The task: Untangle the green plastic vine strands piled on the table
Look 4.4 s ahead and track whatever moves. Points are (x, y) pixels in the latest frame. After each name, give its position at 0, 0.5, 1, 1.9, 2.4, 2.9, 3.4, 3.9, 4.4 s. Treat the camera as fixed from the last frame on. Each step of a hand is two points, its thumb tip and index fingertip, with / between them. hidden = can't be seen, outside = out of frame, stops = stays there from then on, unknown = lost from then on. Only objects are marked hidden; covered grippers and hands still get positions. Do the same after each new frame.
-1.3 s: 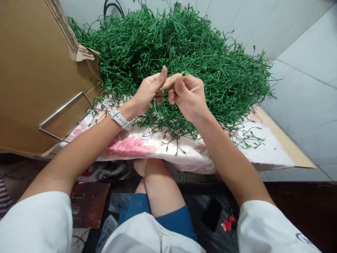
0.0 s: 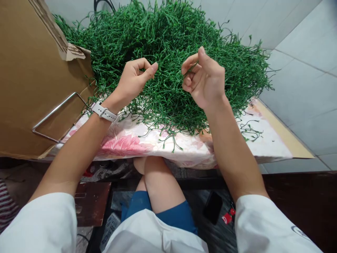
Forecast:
green plastic vine sprig: (191, 69) (189, 68) (181, 81) (203, 64) (204, 71) (193, 72) (189, 74) (174, 80) (173, 92)
left hand: (162, 62)/(151, 78) (175, 92)/(166, 92) (173, 97)/(165, 98) (167, 111)/(158, 117) (171, 98)/(170, 89) (159, 93)/(161, 91) (177, 98)/(167, 91) (181, 95)/(168, 105) (170, 111)/(155, 112)
right hand: (202, 38)/(187, 67) (207, 32)/(180, 62) (193, 49)/(181, 63) (192, 48)/(181, 60) (212, 34)/(191, 51) (200, 49)/(181, 58) (195, 49)/(178, 61) (174, 58)/(159, 65) unknown

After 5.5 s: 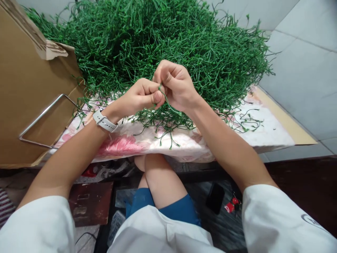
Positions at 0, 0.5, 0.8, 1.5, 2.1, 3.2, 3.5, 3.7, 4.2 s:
green plastic vine sprig: (165, 96) (155, 92) (158, 109) (148, 75) (153, 75) (143, 81) (143, 82) (138, 83) (135, 78)
left hand: (171, 96)/(154, 109) (165, 84)/(152, 100) (180, 94)/(160, 111) (152, 54)/(165, 69) (154, 65)/(167, 86) (148, 59)/(155, 79) (147, 58)/(154, 79) (144, 51)/(152, 75) (135, 43)/(148, 70)
right hand: (157, 58)/(154, 84) (162, 56)/(148, 77) (186, 32)/(173, 59) (158, 86)/(147, 68) (161, 76)/(161, 84) (166, 114)/(165, 114) (163, 113)/(163, 114) (164, 110)/(164, 113) (165, 101)/(173, 101)

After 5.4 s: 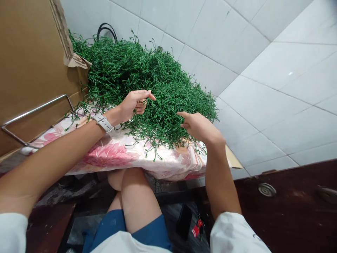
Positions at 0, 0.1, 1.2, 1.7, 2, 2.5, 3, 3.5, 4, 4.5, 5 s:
green plastic vine sprig: (145, 100) (146, 100) (146, 103) (146, 104) (147, 104) (148, 101) (151, 94) (160, 88) (169, 78) (159, 86) (153, 86)
left hand: (151, 92)/(153, 100) (152, 93)/(153, 101) (153, 98)/(153, 103) (154, 98)/(154, 103) (155, 100)/(154, 104) (156, 96)/(154, 99) (154, 96)/(151, 99) (160, 84)/(151, 95) (170, 78)/(163, 85) (160, 68)/(166, 74) (152, 63)/(162, 67)
right hand: (186, 124)/(177, 117) (187, 122)/(181, 121) (176, 126)/(170, 127) (186, 111)/(182, 108) unknown

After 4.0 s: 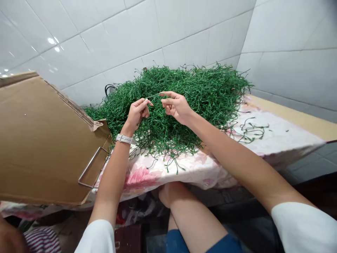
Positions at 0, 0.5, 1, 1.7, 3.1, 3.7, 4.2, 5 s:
green plastic vine sprig: (152, 98) (148, 109) (145, 110) (144, 118) (147, 122) (142, 118) (144, 120) (152, 127)
left hand: (150, 99)/(151, 105) (141, 96)/(150, 94) (135, 96)/(144, 92) (136, 96)/(147, 98) (141, 101)/(146, 109) (133, 100)/(139, 105) (136, 98)/(143, 104) (143, 105)/(144, 119)
right hand: (160, 100)/(160, 95) (153, 106)/(156, 109) (153, 115)/(154, 115) (147, 121)/(153, 120) (152, 126)/(159, 123) (164, 99)/(170, 92) (147, 123)/(154, 121) (162, 131)/(164, 131)

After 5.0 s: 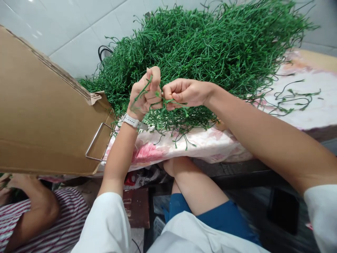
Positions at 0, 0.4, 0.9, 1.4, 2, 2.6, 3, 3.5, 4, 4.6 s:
green plastic vine sprig: (158, 96) (154, 82) (160, 67) (148, 69) (152, 70) (162, 67) (153, 70) (155, 78) (108, 79) (149, 72)
left hand: (144, 67)/(147, 86) (124, 54)/(144, 60) (158, 59)/(158, 63) (141, 54)/(141, 67) (123, 58)/(124, 59) (162, 69)/(159, 72) (154, 72)/(151, 74) (157, 66)/(155, 75) (112, 61)/(112, 68) (152, 70)/(150, 74)
right hand: (173, 99)/(173, 101) (162, 69)/(172, 79) (161, 64)/(172, 70) (166, 57)/(177, 66) (177, 75)/(181, 75) (165, 63)/(176, 68) (164, 70)/(174, 73) (169, 78)/(175, 82) (160, 95)/(163, 96) (169, 59)/(174, 62)

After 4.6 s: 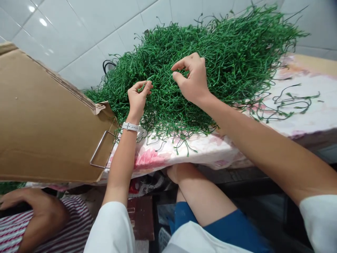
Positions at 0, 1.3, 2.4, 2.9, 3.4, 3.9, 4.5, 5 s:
green plastic vine sprig: (150, 82) (144, 84) (140, 89) (142, 90) (143, 90) (170, 92) (167, 95) (134, 104)
left hand: (152, 80)/(150, 84) (125, 75)/(137, 79) (123, 70)/(141, 75) (126, 72)/(144, 78) (125, 74)/(142, 79) (116, 76)/(130, 87) (170, 96)/(163, 102) (143, 74)/(138, 103)
right hand: (167, 71)/(172, 73) (160, 88)/(165, 90) (160, 99)/(152, 83) (158, 102)/(147, 90) (156, 91)/(154, 92) (160, 75)/(172, 88) (159, 81)/(169, 92) (173, 63)/(183, 84)

